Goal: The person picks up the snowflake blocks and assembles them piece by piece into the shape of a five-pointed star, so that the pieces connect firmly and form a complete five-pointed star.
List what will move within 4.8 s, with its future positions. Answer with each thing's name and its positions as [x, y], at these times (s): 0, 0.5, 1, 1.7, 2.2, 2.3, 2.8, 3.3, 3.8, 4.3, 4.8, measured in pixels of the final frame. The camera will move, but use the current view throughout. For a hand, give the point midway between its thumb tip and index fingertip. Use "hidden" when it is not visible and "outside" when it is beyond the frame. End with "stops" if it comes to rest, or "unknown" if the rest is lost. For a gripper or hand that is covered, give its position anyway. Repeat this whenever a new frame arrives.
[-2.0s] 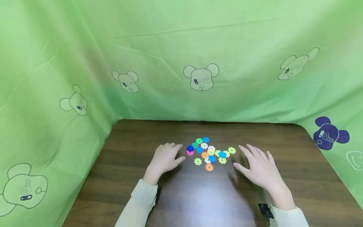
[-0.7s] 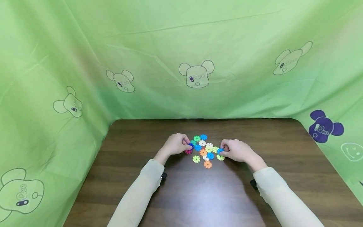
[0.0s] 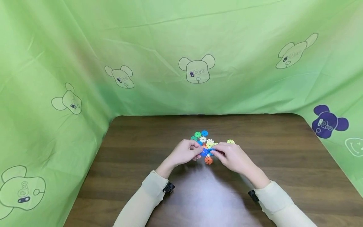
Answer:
dark blue snowflake block: [204, 153] [204, 152] [203, 153] [193, 147] [193, 147] [194, 147] [195, 147] [195, 148] [200, 147] stops
light blue snowflake block: [210, 150] [209, 150] [206, 151] [197, 145] [198, 144] [198, 145] [199, 144] [199, 145] [205, 145] stops
yellow snowflake block: hidden hidden hidden [222, 151] [223, 151] [224, 151] [224, 150] [225, 149] [209, 147] [207, 149] [205, 150]
left hand: [212, 151] [213, 150] [213, 149] [202, 144] [203, 144] [203, 144] [204, 144] [205, 144] [209, 145] stops
right hand: [221, 153] [220, 154] [218, 154] [230, 151] [233, 148] [233, 149] [235, 152] [234, 151] [220, 152] [220, 154] [217, 155]

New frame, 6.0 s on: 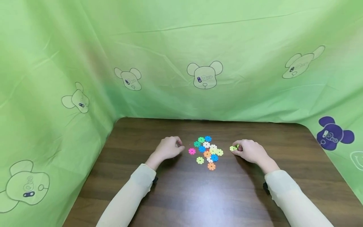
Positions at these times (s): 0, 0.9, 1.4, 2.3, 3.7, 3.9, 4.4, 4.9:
pink snowflake block: [192, 151] [195, 149] [207, 153] [209, 156] [205, 155] [205, 155] [204, 153] [207, 153]
yellow snowflake block: [233, 148] [232, 150] [215, 153] [213, 155] [210, 154] [210, 154] [210, 151] [213, 151]
yellow snowflake block: [241, 147] [241, 147] [241, 147] [241, 147] [241, 146] [241, 146] [236, 150] [217, 154]
left hand: [192, 146] [205, 151] [216, 154] [218, 158] [213, 157] [213, 157] [214, 153] [217, 153]
right hand: [242, 149] [239, 152] [226, 157] [224, 159] [250, 146] [250, 147] [244, 152] [228, 160]

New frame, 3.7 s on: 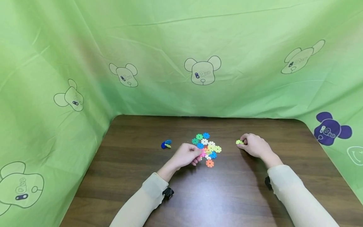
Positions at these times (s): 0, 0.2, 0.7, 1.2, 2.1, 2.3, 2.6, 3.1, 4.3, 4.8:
pink snowflake block: [203, 153] [203, 152] [202, 150] [206, 150] [206, 152] [202, 151] [181, 151] [164, 151] stops
yellow snowflake block: [208, 151] [208, 151] [208, 148] [212, 148] [211, 149] [207, 149] [186, 149] [169, 148] stops
yellow snowflake block: [239, 143] [240, 142] [235, 147] [216, 151] [211, 152] [207, 153] [185, 153] [168, 152] stops
yellow snowflake block: [199, 158] [199, 158] [199, 158] [199, 158] [199, 158] [199, 158] [199, 158] [199, 158] [199, 156] [204, 151]
left hand: [212, 154] [212, 154] [212, 150] [215, 150] [216, 152] [211, 152] [191, 151] [173, 151] [208, 158] [213, 151]
right hand: [248, 143] [249, 143] [243, 149] [227, 156] [222, 158] [222, 157] [232, 151] [227, 149] [228, 151] [228, 154]

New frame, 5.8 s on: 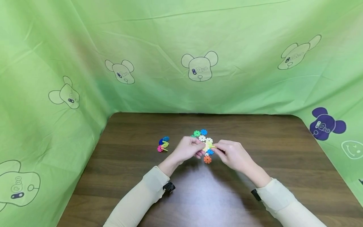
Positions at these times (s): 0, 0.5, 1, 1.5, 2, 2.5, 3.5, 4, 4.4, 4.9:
yellow snowflake block: [206, 147] [205, 147] [199, 142] [197, 142] [199, 143] [203, 144] [203, 147] [184, 147] [175, 147] [173, 147]
yellow snowflake block: [212, 146] [209, 147] [205, 142] [203, 141] [204, 142] [208, 142] [208, 144] [189, 145] [179, 146] [177, 145]
light blue snowflake block: [210, 152] [210, 152] [210, 151] [210, 150] [210, 148] [208, 147] [208, 148] [190, 150] [179, 150] [175, 150]
left hand: [215, 147] [215, 148] [208, 142] [205, 141] [207, 142] [212, 145] [214, 149] [195, 149] [184, 148] [179, 145]
right hand: [222, 151] [220, 150] [223, 150] [220, 151] [220, 152] [219, 150] [218, 150] [224, 145] [223, 143] [216, 144]

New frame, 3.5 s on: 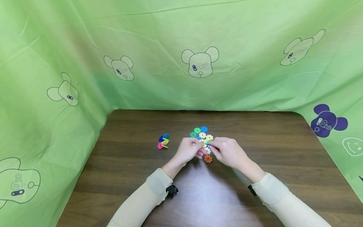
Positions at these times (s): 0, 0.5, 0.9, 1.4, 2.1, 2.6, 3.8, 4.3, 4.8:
yellow snowflake block: [204, 144] [185, 144] [175, 144] [173, 144] stops
yellow snowflake block: [208, 141] [190, 142] [180, 143] [177, 142] stops
light blue snowflake block: [208, 145] [190, 147] [179, 147] [175, 147] [175, 145] [175, 145] [175, 145] [175, 145] hidden
left hand: [214, 146] [195, 146] [184, 145] [179, 142] [212, 145] [212, 142] [215, 146] [215, 146] [210, 142]
right hand: [218, 147] [225, 142] [223, 140] [217, 141] [220, 142] [221, 141] [221, 147] [219, 147] [221, 140]

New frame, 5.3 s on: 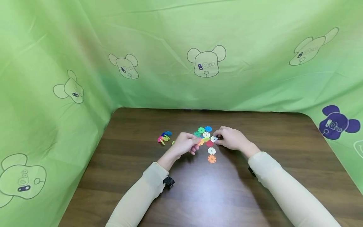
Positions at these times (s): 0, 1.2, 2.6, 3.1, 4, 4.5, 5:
orange snowflake block: [201, 142] [208, 143] [201, 144] [187, 147] [183, 147] stops
yellow snowflake block: [206, 139] [212, 140] [206, 141] [190, 144] stops
white snowflake block: [214, 139] [215, 145] [207, 146] [191, 149] stops
left hand: [211, 142] [218, 143] [211, 145] [193, 147] [218, 161] [223, 164] [223, 161]
right hand: [223, 139] [224, 148] [224, 146] [230, 144] [219, 138] [217, 136] [217, 136]

